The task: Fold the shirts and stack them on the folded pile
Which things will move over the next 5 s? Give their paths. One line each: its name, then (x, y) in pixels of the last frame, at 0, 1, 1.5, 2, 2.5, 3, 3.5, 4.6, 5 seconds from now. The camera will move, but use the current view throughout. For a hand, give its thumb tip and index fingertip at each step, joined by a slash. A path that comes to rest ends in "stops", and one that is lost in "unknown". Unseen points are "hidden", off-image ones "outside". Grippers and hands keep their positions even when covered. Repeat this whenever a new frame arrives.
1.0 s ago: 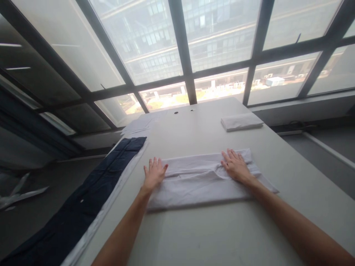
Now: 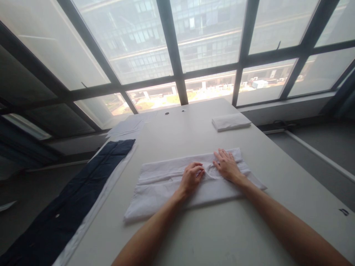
white shirt: (191, 183) (191, 183) (191, 186) (189, 186) (177, 186) stops
left hand: (204, 171)/(206, 172) (207, 174)/(209, 165) (208, 178)/(212, 168) (208, 178)/(212, 168) (194, 160)/(197, 155) (202, 170)/(202, 159) (207, 174)/(209, 162) (207, 176)/(209, 165) (200, 169)/(201, 159)
right hand: (215, 162)/(214, 153) (251, 162)/(249, 162) (248, 169)/(244, 167) (244, 166)/(243, 160) (205, 172)/(203, 166) (214, 154)/(211, 154) (214, 171)/(212, 162) (204, 188)/(205, 171) (202, 190)/(207, 171)

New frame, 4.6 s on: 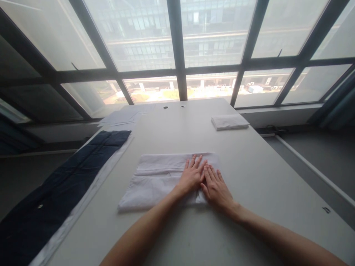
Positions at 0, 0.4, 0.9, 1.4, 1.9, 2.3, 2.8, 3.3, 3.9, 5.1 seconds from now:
left hand: (205, 172)/(207, 161) (199, 165)/(199, 155) (189, 160)/(192, 152) (196, 164)/(199, 162) (199, 167)/(201, 164) (200, 166)/(201, 155) (201, 167)/(200, 156) (199, 167)/(199, 155) (202, 170)/(203, 159) (199, 167)/(200, 156)
right hand: (202, 183)/(203, 167) (200, 185)/(205, 168) (201, 184)/(201, 169) (215, 153)/(212, 150) (212, 150)/(212, 152) (213, 151)/(209, 147) (214, 158)/(216, 149) (202, 185)/(204, 167) (206, 163)/(208, 153) (200, 180)/(203, 164)

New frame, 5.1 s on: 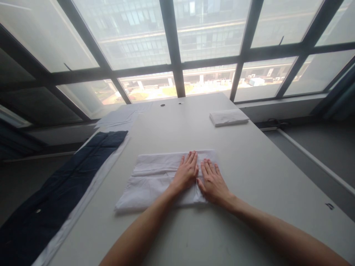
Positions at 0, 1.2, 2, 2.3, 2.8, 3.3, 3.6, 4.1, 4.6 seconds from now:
left hand: (197, 166)/(198, 154) (197, 166)/(198, 155) (197, 166)/(199, 155) (197, 166)/(198, 155) (198, 164)/(197, 153) (199, 168)/(200, 156) (200, 168)/(200, 156) (201, 167)/(193, 153) (154, 169)/(147, 162)
right hand: (198, 180)/(201, 163) (197, 195)/(197, 170) (201, 182)/(204, 165) (201, 183)/(204, 166) (202, 177)/(203, 164) (224, 144)/(211, 143) (209, 154)/(208, 147) (203, 163)/(203, 153) (203, 163)/(203, 154)

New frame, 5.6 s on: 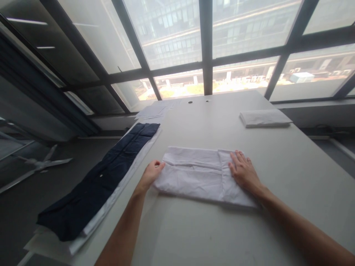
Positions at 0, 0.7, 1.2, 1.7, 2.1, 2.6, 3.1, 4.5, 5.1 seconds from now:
white shirt: (203, 177) (206, 176) (219, 178) (225, 177) (219, 176) stops
left hand: (166, 163)/(162, 167) (169, 157)/(168, 158) (189, 154)/(188, 152) (214, 169)/(217, 161) (211, 174)/(215, 160) (209, 172)/(211, 157) (201, 195)/(209, 182) (210, 199)/(215, 182) (206, 178)/(206, 181)

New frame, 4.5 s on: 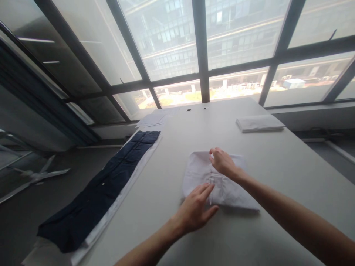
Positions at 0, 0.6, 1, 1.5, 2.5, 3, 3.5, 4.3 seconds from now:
left hand: (212, 202)/(216, 185) (207, 181)/(207, 185) (212, 188)/(213, 187) (189, 158)/(193, 155) (201, 164)/(203, 155) (204, 161)/(208, 153) (213, 166)/(214, 155) (205, 188)/(206, 173)
right hand: (211, 157)/(210, 156) (213, 174)/(211, 176) (213, 165)/(211, 164) (204, 174)/(203, 163) (204, 174)/(203, 163) (205, 173)/(203, 163) (194, 201)/(193, 201) (216, 162)/(207, 157)

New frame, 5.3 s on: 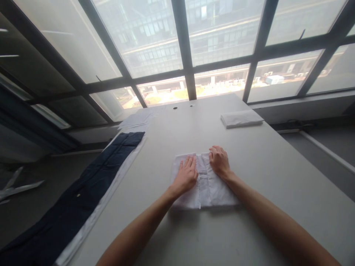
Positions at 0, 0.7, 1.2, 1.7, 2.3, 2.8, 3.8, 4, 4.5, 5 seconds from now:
white shirt: (204, 180) (206, 180) (204, 180) (195, 180) (186, 183) (185, 183) (185, 183) (187, 183) (195, 183) (198, 182)
left hand: (196, 170)/(197, 158) (198, 174)/(199, 162) (201, 174)/(199, 162) (194, 177)/(201, 167) (178, 167)/(183, 164) (178, 172)/(182, 164) (185, 168)/(187, 157) (184, 171)/(184, 160) (193, 167)/(199, 159) (194, 163)/(195, 155)
right hand: (212, 152)/(210, 150) (234, 169)/(235, 169) (222, 173)/(220, 169) (203, 167)/(202, 158) (186, 167)/(182, 163) (189, 164)/(192, 155) (182, 186)/(185, 169) (186, 187)/(184, 170) (192, 176)/(195, 161) (199, 193)/(202, 173)

